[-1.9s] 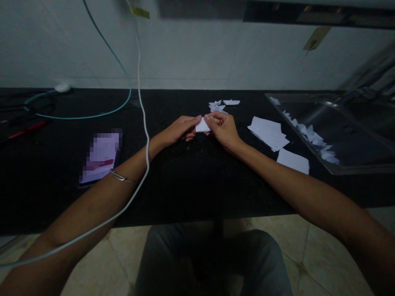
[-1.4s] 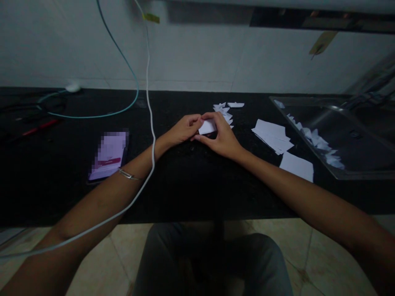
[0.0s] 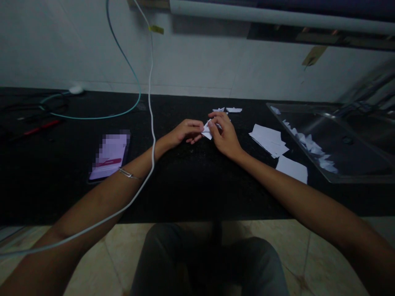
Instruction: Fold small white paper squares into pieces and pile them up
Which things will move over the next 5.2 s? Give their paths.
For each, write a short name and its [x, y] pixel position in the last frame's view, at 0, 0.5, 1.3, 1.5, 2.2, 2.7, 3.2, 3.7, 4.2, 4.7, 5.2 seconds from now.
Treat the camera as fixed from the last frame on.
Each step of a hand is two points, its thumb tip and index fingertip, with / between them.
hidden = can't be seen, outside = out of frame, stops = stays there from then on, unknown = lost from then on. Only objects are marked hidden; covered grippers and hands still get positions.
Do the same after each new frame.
folded white origami paper: [207, 130] [208, 131] [207, 123] [206, 121] [210, 126] stops
left hand: [207, 130]/[200, 135] [208, 130]/[200, 139] [210, 125]/[197, 135] [208, 123]/[197, 132] [210, 130]/[202, 139] [208, 132]/[203, 139] stops

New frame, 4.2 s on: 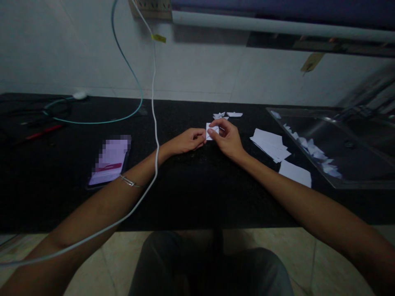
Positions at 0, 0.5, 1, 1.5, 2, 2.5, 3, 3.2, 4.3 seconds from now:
left hand: [210, 138]/[203, 144] [209, 138]/[204, 145] [209, 138]/[204, 145] [213, 136]/[206, 145] [212, 140]/[205, 145] [211, 138]/[202, 143] [211, 134]/[203, 142] [210, 133]/[203, 142] [208, 124]/[202, 136]
right hand: [206, 129]/[210, 127] [206, 129]/[210, 128] [206, 129]/[211, 128] [206, 129]/[211, 129] [206, 130]/[215, 126] [206, 131]/[216, 123] [208, 124]/[210, 132] [211, 122]/[211, 133] [204, 134]/[202, 126]

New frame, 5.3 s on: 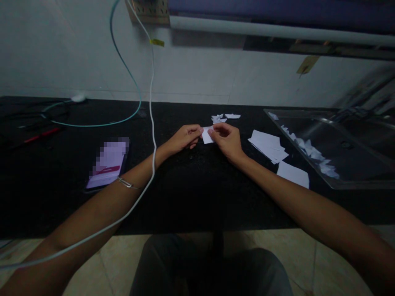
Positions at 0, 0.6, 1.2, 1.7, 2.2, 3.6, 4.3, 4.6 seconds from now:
folded white origami paper: [207, 135] [204, 136] [201, 138] [200, 138] [200, 139] [202, 139] [203, 141] [203, 143]
left hand: [207, 130]/[199, 139] [206, 132]/[200, 138] [202, 132]/[198, 138] [205, 126]/[197, 139] [206, 129]/[200, 139] [206, 131]/[199, 140] [209, 132]/[203, 146] [209, 133]/[206, 149]
right hand: [208, 130]/[211, 131] [205, 135]/[202, 135] [205, 142]/[198, 140] [205, 142]/[197, 141] [203, 142]/[197, 141] [201, 136]/[204, 144] [202, 137]/[202, 146] [200, 139]/[203, 147]

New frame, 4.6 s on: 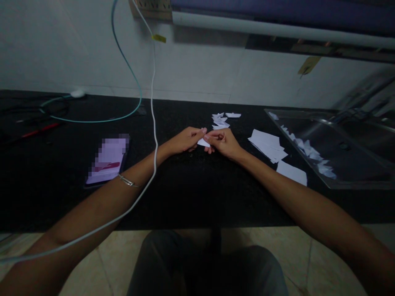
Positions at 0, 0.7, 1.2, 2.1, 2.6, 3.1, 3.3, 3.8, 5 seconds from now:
left hand: [210, 131]/[206, 147] [210, 131]/[207, 148] [208, 127]/[201, 143] [208, 129]/[203, 137] [209, 131]/[202, 140] [211, 134]/[203, 142] [211, 134]/[203, 142] [209, 133]/[202, 139] [208, 131]/[200, 142]
right hand: [201, 137]/[203, 145] [200, 140]/[202, 147] [199, 138]/[205, 138] [201, 135]/[205, 136] [202, 136]/[203, 139] [201, 136]/[204, 142] [202, 136]/[205, 143] [204, 141]/[204, 140] [205, 131]/[209, 130]

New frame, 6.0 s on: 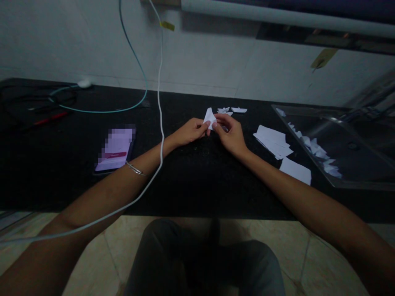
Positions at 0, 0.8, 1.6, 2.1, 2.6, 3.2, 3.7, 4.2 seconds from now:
folded white origami paper: [210, 119] [208, 119] [208, 120] [207, 119] [205, 120] [204, 117] [203, 123] [205, 124]
left hand: [216, 121]/[207, 137] [214, 122]/[206, 137] [213, 123]/[207, 137] [212, 121]/[205, 136] [211, 121]/[207, 132] [211, 112]/[209, 131] [209, 112]/[208, 126] [209, 113]/[212, 118]
right hand: [211, 124]/[212, 118] [210, 125]/[208, 117] [212, 127]/[208, 119] [211, 130]/[209, 114] [205, 136]/[207, 113] [198, 143]/[204, 112] [202, 135]/[207, 114] [208, 126]/[210, 129]

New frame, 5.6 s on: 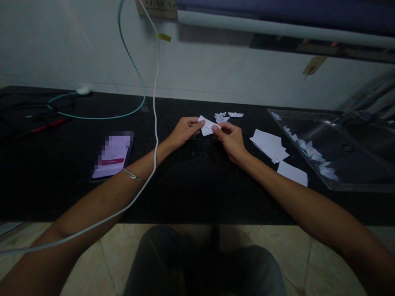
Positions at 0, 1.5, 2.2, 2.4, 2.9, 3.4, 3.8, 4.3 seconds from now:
folded white origami paper: [208, 126] [209, 125] [209, 123] [210, 121] [211, 122] [210, 121] [210, 121] [213, 119]
left hand: [207, 120]/[202, 132] [210, 124]/[207, 132] [209, 123]/[207, 125] [208, 123]/[208, 126] [208, 124]/[208, 123] [213, 125]/[207, 130] [210, 119]/[205, 134] [209, 115]/[206, 129]
right hand: [211, 125]/[212, 129] [212, 125]/[212, 128] [213, 121]/[212, 124] [215, 121]/[215, 125] [214, 122]/[221, 123] stops

